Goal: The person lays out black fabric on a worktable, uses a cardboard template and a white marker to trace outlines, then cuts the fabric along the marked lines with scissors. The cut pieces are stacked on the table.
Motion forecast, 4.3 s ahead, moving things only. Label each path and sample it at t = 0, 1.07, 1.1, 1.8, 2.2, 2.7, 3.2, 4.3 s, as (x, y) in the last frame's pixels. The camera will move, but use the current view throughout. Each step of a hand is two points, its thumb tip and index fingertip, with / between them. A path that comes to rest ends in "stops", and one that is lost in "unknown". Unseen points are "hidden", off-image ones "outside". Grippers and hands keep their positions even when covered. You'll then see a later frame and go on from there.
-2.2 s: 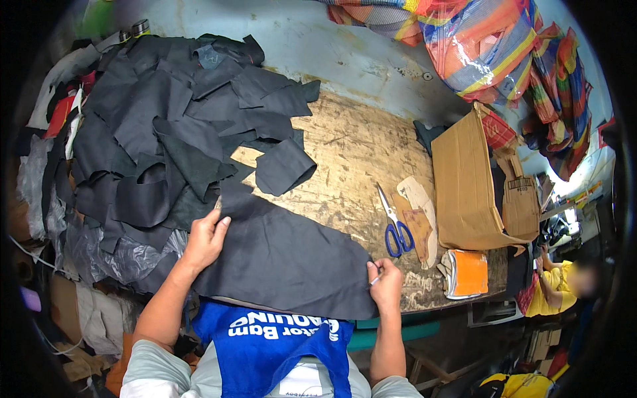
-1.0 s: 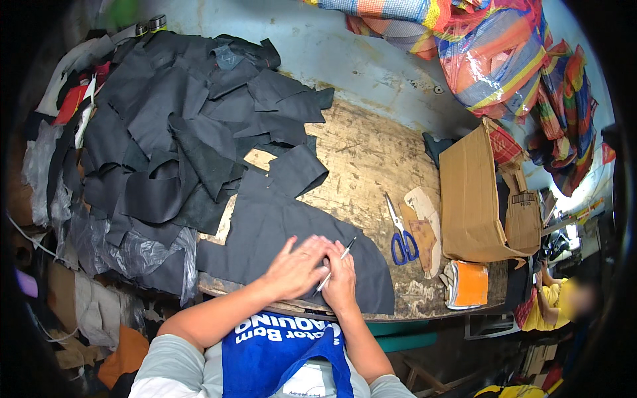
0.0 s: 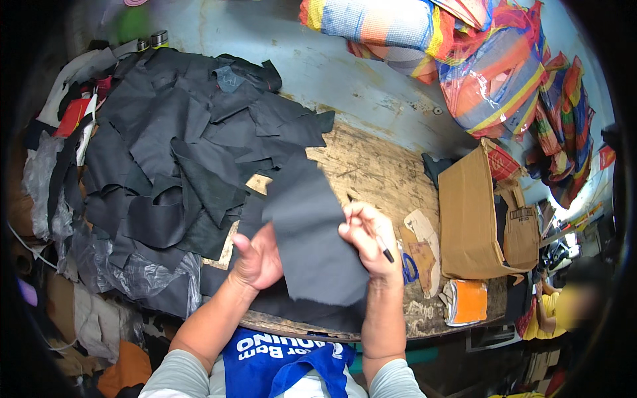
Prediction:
narrow black fabric strip: (313, 234) (308, 240) (310, 240) (334, 190) stops
medium black fabric piece: (209, 174) (209, 174) (209, 174) (207, 168) (287, 253) (305, 257) (305, 270) (258, 220)
white marker pen: (373, 232) (365, 229) (363, 231) (351, 220) (374, 255) (400, 275) (402, 305) (347, 207)
left hand: (232, 236)/(301, 212) (266, 230)/(259, 217) (268, 234)/(260, 222) (210, 176)/(179, 152) (227, 254)/(254, 219) (250, 249)/(261, 236) (243, 233)/(264, 226) (274, 145)/(271, 142)
right hand: (340, 227)/(342, 218) (345, 230)/(342, 225) (345, 232)/(342, 228) (329, 220)/(334, 209) (397, 254)/(329, 215) (367, 270)/(377, 239) (376, 295)/(384, 272) (333, 204)/(341, 193)

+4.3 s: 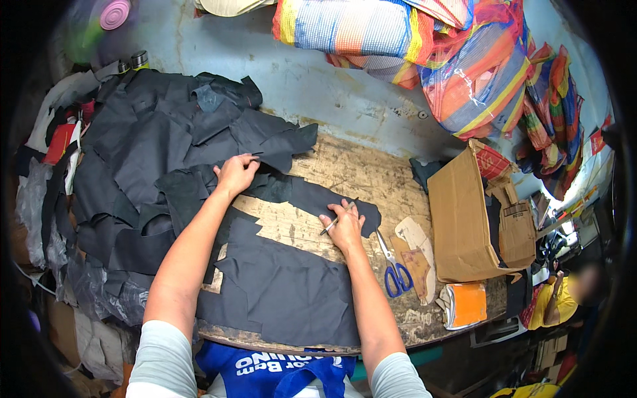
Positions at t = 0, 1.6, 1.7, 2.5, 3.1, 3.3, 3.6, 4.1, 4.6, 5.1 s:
wide black fabric piece with jagged edges: (249, 144) (328, 305) (327, 305) (405, 343) (333, 310) (320, 304) stops
white marker pen: (336, 220) (444, 319) (445, 320) (430, 333) (397, 293) (414, 293) (418, 284) (413, 221) (423, 207) (407, 240)
tongue-shaped cardboard template: hidden hidden hidden hidden hidden hidden hidden hidden (417, 228) (397, 241)
cream curved cardboard template: (416, 238) (416, 238) (416, 238) (416, 238) (416, 238) (416, 238) (419, 243) (409, 237) (422, 284) (422, 284)
brown curved cardboard template: (414, 264) (414, 264) (414, 264) (414, 264) (414, 264) (414, 264) (413, 268) (414, 283) stops
left hand: (257, 164)/(254, 160) (206, 241)/(197, 252) (204, 242)/(196, 251) (305, 256)/(315, 234) (261, 284)/(254, 260) (261, 293)/(265, 270) (259, 293)/(261, 270) (264, 299)/(257, 269) (264, 291)/(262, 267) (306, 385)/(318, 372)
right hand: (321, 218)/(329, 206) (420, 278)/(415, 259) (421, 278)/(416, 259) (421, 336)/(428, 277) (405, 283)/(409, 274) (416, 290)/(421, 280) (418, 274)/(423, 266) (402, 232)/(413, 223) (420, 209)/(423, 207) (390, 247)/(411, 229)

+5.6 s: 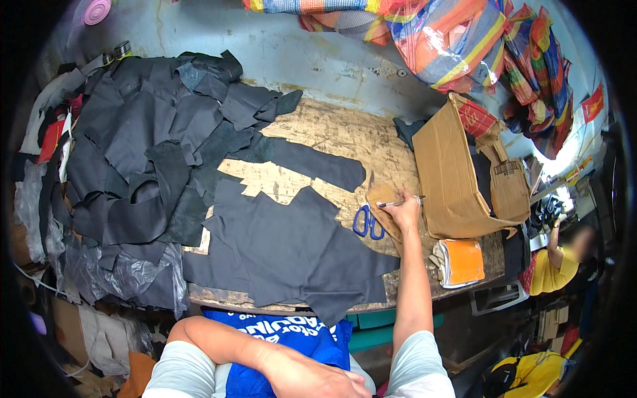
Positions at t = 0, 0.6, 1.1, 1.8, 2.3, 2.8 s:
white marker pen: (397, 203) (398, 206) (397, 208) (397, 207) (404, 204) (298, 228)
tongue-shaped cardboard template: (384, 198) (384, 200) (382, 200) (383, 202) (373, 214) (267, 247)
right hand: (379, 206)/(400, 191) (377, 206)/(399, 194) (377, 205)/(397, 195) (380, 206)/(401, 195) (390, 195)/(400, 181) (280, 229)/(298, 207)

